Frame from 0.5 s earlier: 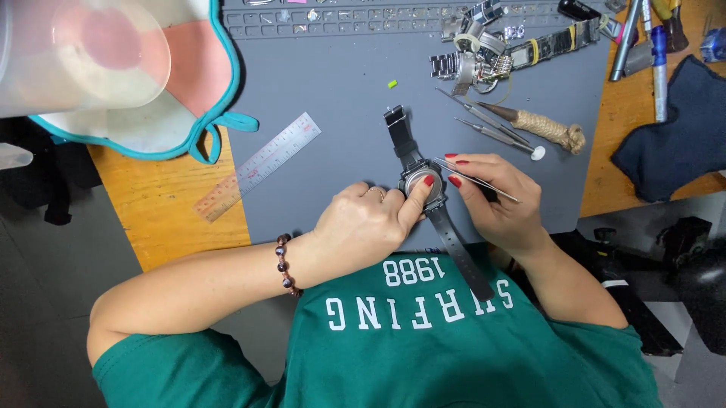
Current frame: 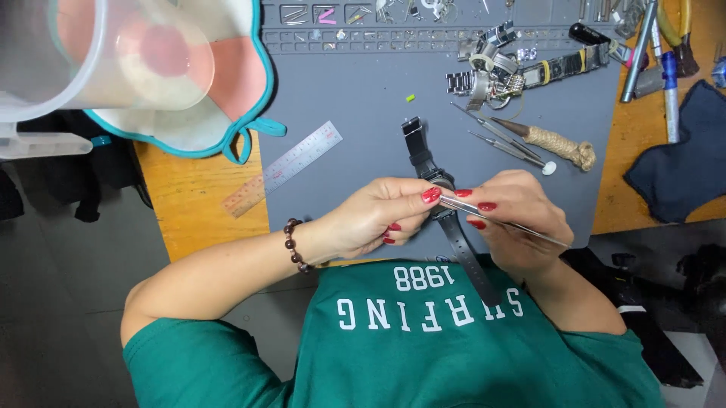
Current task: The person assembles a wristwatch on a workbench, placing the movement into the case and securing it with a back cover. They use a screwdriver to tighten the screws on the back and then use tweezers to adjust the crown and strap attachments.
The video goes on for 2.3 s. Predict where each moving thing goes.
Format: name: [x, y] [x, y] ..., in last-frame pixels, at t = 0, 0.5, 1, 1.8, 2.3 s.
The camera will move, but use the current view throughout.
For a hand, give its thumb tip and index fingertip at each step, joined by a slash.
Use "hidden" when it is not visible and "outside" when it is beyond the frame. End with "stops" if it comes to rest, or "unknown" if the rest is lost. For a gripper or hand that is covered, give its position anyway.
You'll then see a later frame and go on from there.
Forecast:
silver metal tweezers: [501, 222] [497, 223] [492, 221] [491, 216] [524, 192]
left hand: [432, 190]/[452, 205] [433, 190]/[447, 199] [429, 186]/[443, 193] [425, 173]/[431, 185] [411, 163]/[395, 172]
right hand: [470, 213]/[480, 208] [465, 217]/[474, 215] [462, 213]/[467, 213] [461, 205]/[468, 205] [492, 182]/[505, 178]

